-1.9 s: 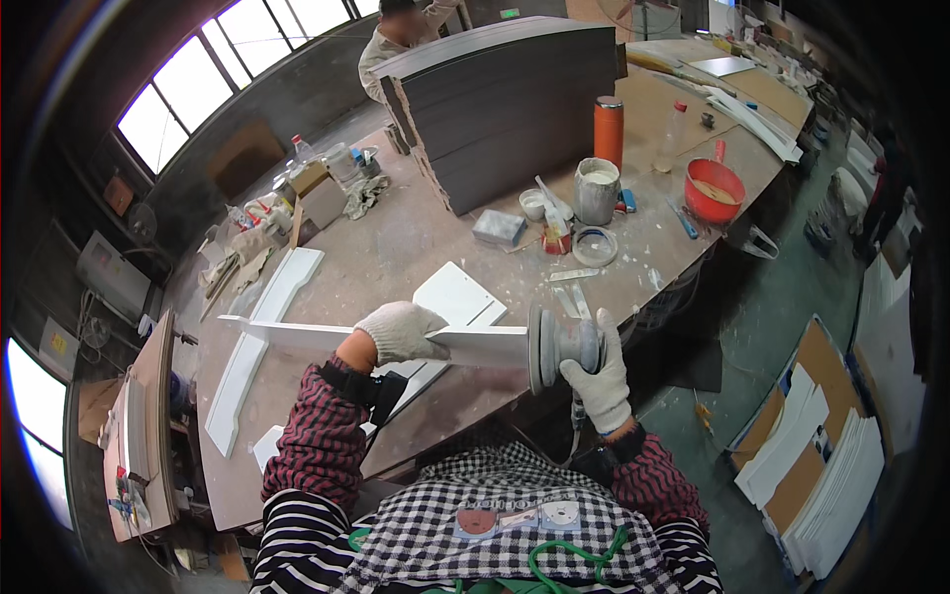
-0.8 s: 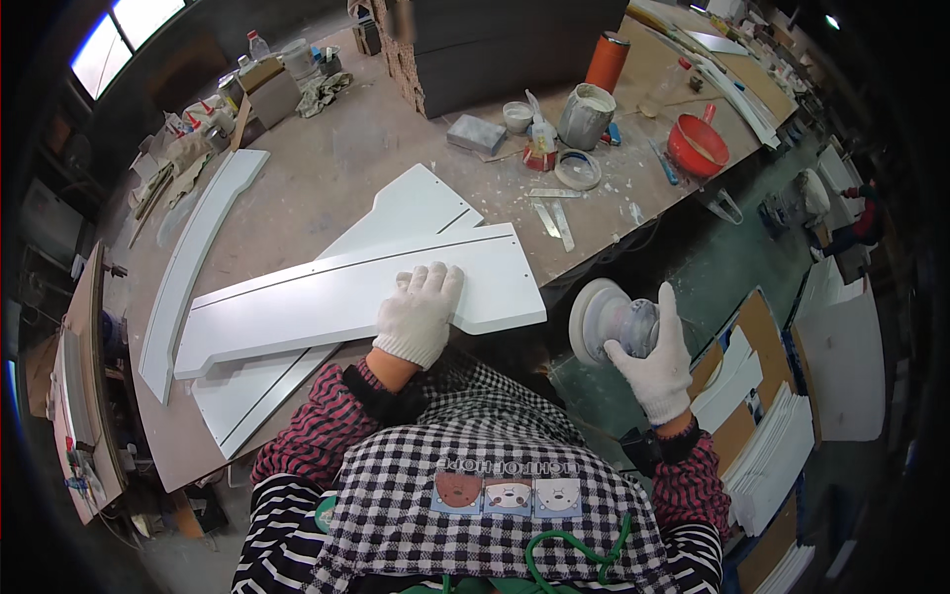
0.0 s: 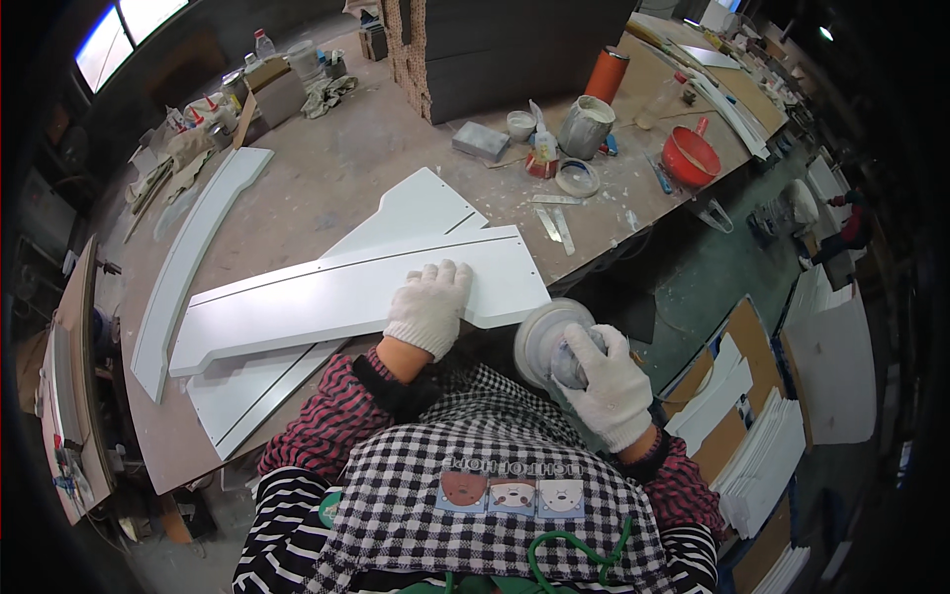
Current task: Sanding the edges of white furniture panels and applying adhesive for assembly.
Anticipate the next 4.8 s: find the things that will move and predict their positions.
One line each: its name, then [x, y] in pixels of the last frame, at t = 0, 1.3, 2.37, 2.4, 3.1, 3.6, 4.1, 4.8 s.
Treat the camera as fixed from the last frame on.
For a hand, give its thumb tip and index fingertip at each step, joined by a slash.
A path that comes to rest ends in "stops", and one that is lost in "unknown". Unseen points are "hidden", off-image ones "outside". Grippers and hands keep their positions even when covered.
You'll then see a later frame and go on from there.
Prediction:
white notched furniture panel: [356, 301] [363, 320] [354, 270] [354, 270] [354, 268] [354, 267] [352, 267] [365, 231]
gray pneumatic orbital sander: [558, 346] [600, 358] [568, 272] [572, 273] [576, 315] [579, 291] [565, 349] [580, 282]
left hand: [452, 303]/[460, 272] [444, 333]/[432, 319] [432, 283]/[423, 235] [432, 282]/[424, 234] [434, 281]/[429, 233] [434, 281]/[428, 235] [429, 280]/[425, 234] [457, 234]/[441, 193]
right hand: [564, 381]/[573, 328] [597, 388]/[657, 328] [572, 307]/[561, 251] [578, 302]/[570, 245] [585, 341]/[579, 287] [587, 313]/[585, 258] [574, 377]/[569, 325] [589, 304]/[584, 248]

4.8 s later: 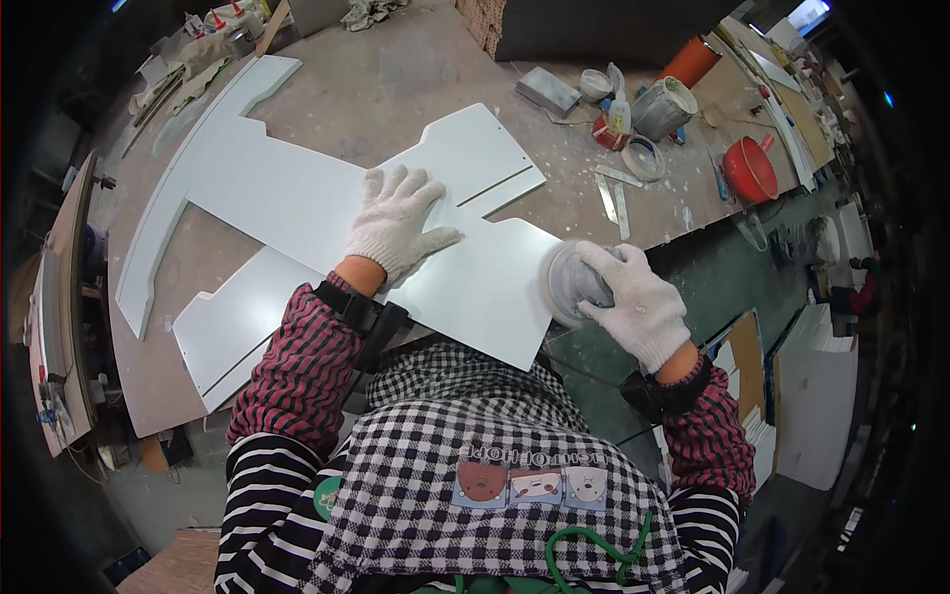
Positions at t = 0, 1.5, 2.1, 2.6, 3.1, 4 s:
white notched furniture panel: [364, 232] [360, 234] [365, 242] [370, 242] [372, 198] [367, 243]
gray pneumatic orbital sander: [579, 282] [577, 279] [619, 325] [619, 339] [656, 324] [653, 322]
left hand: [455, 234]/[439, 193] [439, 239]/[426, 200] [448, 278]/[437, 220] [453, 325]/[470, 281] [491, 271]/[490, 232] [465, 320]/[482, 283]
right hand: [587, 304]/[582, 248] [589, 298]/[587, 239] [623, 351]/[658, 276] [617, 363]/[663, 295] [645, 348]/[710, 286] [648, 344]/[703, 278]

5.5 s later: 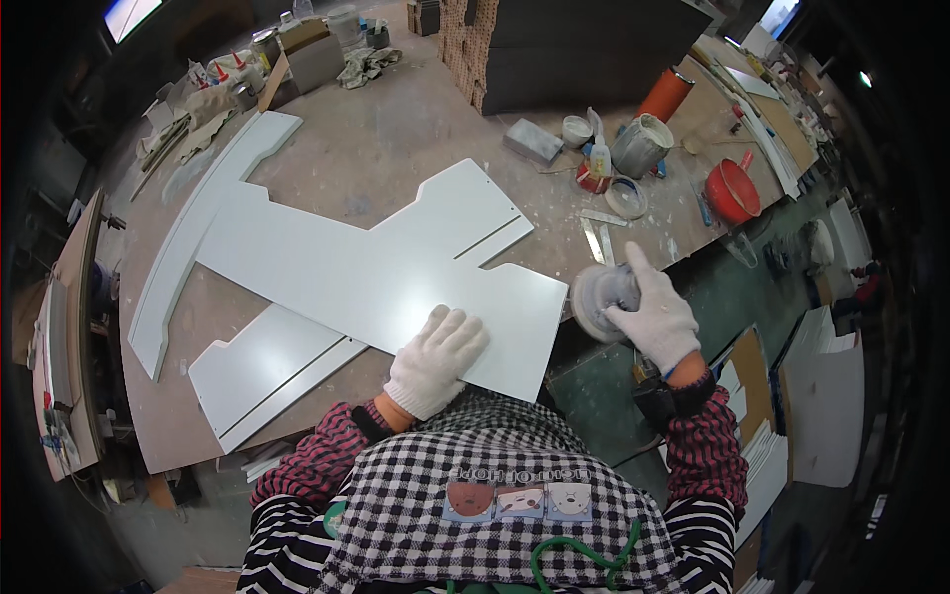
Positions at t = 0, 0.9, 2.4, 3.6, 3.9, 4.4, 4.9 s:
white notched furniture panel: [374, 285] [370, 285] [365, 281] [406, 263] [389, 249] [398, 253] [366, 259]
gray pneumatic orbital sander: [606, 300] [678, 216] stops
flat metal scraper blade: [607, 245] [607, 245] [617, 240] [602, 204] [589, 137] [605, 140] [573, 125]
left hand: [459, 374]/[484, 339] [453, 372]/[475, 343] [464, 373]/[485, 339] [448, 347]/[450, 312] [397, 328]/[379, 296] [388, 330]/[371, 299] [344, 338]/[320, 300]
right hand: [613, 313]/[633, 245] [674, 204]/[707, 199] [613, 256]/[620, 254] [591, 218]/[568, 231] [574, 170]/[542, 141] [596, 164]/[551, 138] [563, 145]/[511, 142]

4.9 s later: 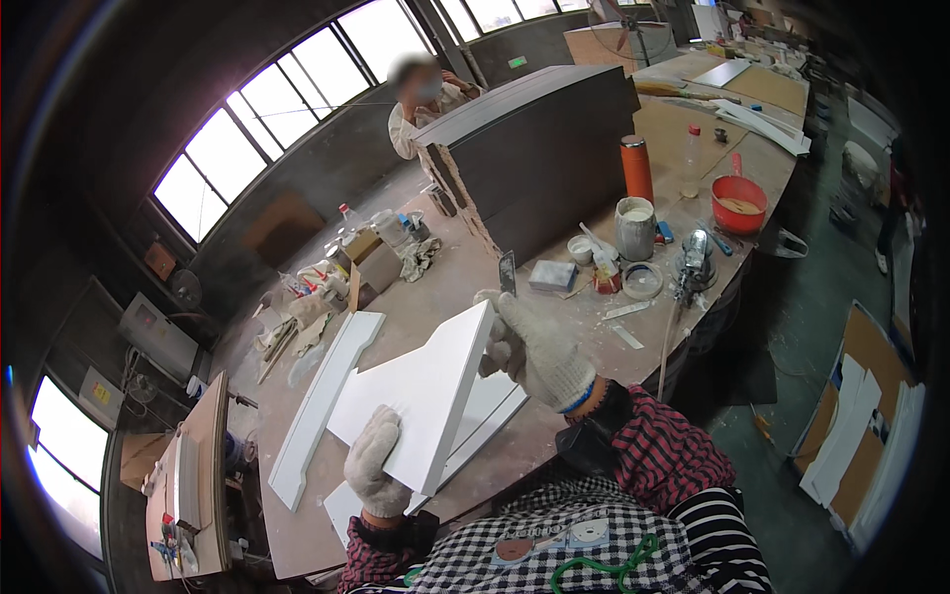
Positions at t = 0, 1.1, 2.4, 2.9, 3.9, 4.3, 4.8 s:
white notched furniture panel: [413, 398] [434, 402] [462, 424] [460, 419] [460, 414] [458, 418] [446, 425]
gray pneumatic orbital sander: [693, 261] [693, 261] [693, 261] [693, 261] [693, 261] [696, 257] [710, 293]
flat metal scraper blade: [508, 276] [571, 333] [594, 414] [593, 409] [602, 371] stops
left hand: [416, 448]/[395, 426] [533, 442]/[512, 395] [505, 435]/[514, 414] [503, 428]/[511, 403] [505, 422]/[510, 402] stops
right hand: [505, 293]/[478, 306] [546, 344]/[545, 332] [607, 434]/[599, 415] [604, 435]/[598, 409] [646, 308]/[652, 271] [695, 269]/[710, 236] [713, 307]/[731, 272]

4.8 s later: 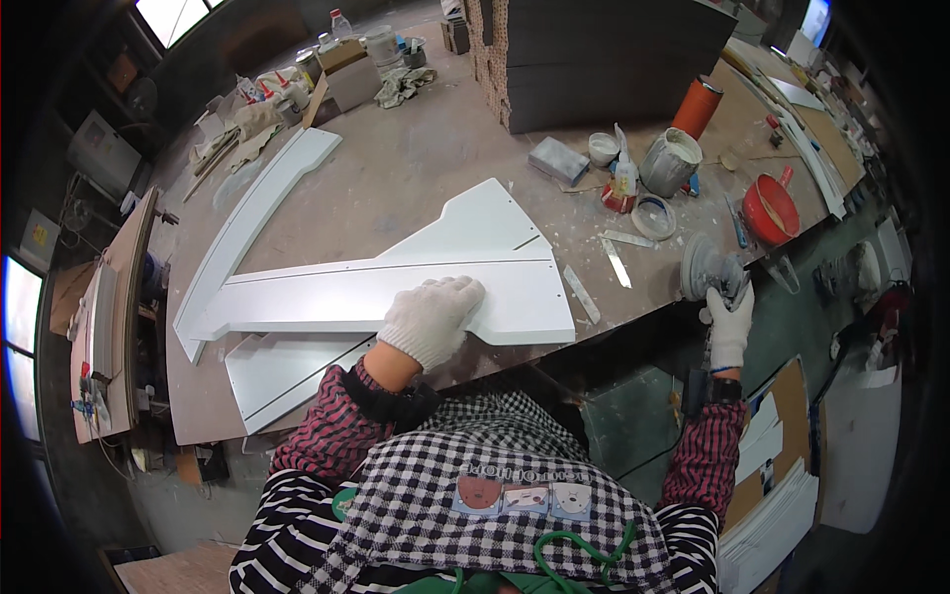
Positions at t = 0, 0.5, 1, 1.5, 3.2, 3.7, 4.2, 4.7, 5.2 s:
white notched furniture panel: [383, 297] [382, 301] [382, 301] [384, 302] [382, 299] [380, 298] [382, 297] [386, 276] [383, 234]
gray pneumatic orbital sander: [712, 272] [663, 283] [659, 319] [586, 368] [614, 362] [604, 356] [649, 353] [695, 273] [706, 234]
left hand: [461, 314]/[471, 294] [463, 316]/[472, 297] [471, 316]/[477, 297] [471, 314]/[477, 294] [474, 313]/[477, 294] [471, 315]/[477, 294] [471, 316]/[476, 292] [465, 289]/[472, 272] [471, 239]/[455, 220]
right hand: [709, 287]/[740, 266] [661, 289]/[694, 249] [656, 337]/[703, 284] [597, 405]/[613, 347] [619, 394]/[656, 332] [610, 393]/[647, 327] [646, 378]/[704, 319] [691, 283]/[738, 245] [697, 231]/[734, 223]

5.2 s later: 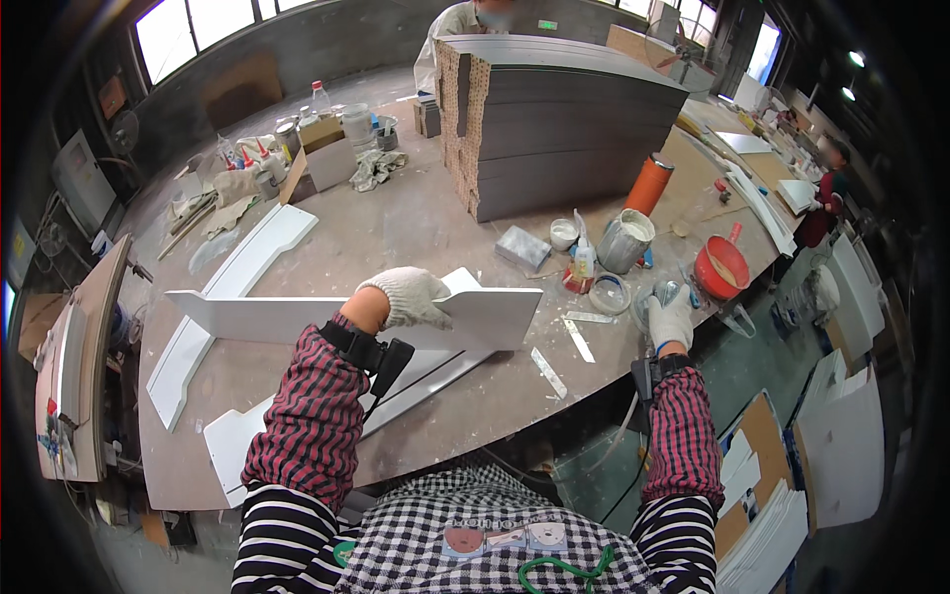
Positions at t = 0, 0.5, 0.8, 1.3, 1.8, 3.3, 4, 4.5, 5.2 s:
white notched furniture panel: [364, 319] [366, 316] [364, 318] [360, 318] [363, 320] [382, 372] [376, 370] [370, 370] [366, 366]
flat metal scraper blade: [548, 373] [548, 373] [548, 373] [548, 373] [541, 368] [584, 392] [589, 340] [611, 287] [631, 228]
left hand: [446, 326]/[430, 307] [451, 325]/[432, 305] [454, 327]/[428, 308] [453, 326]/[429, 311] [454, 328]/[430, 309] [464, 389]/[467, 353] [445, 389]/[435, 356] [441, 386]/[434, 358] [437, 387]/[433, 361]
right hand: [652, 300]/[687, 287] [579, 348]/[587, 344] [583, 343]/[587, 346] [573, 350]/[580, 348] [549, 376]/[551, 371] [569, 385]/[559, 391] [585, 350]/[591, 345] [664, 243]/[658, 241] [644, 236]/[641, 232]

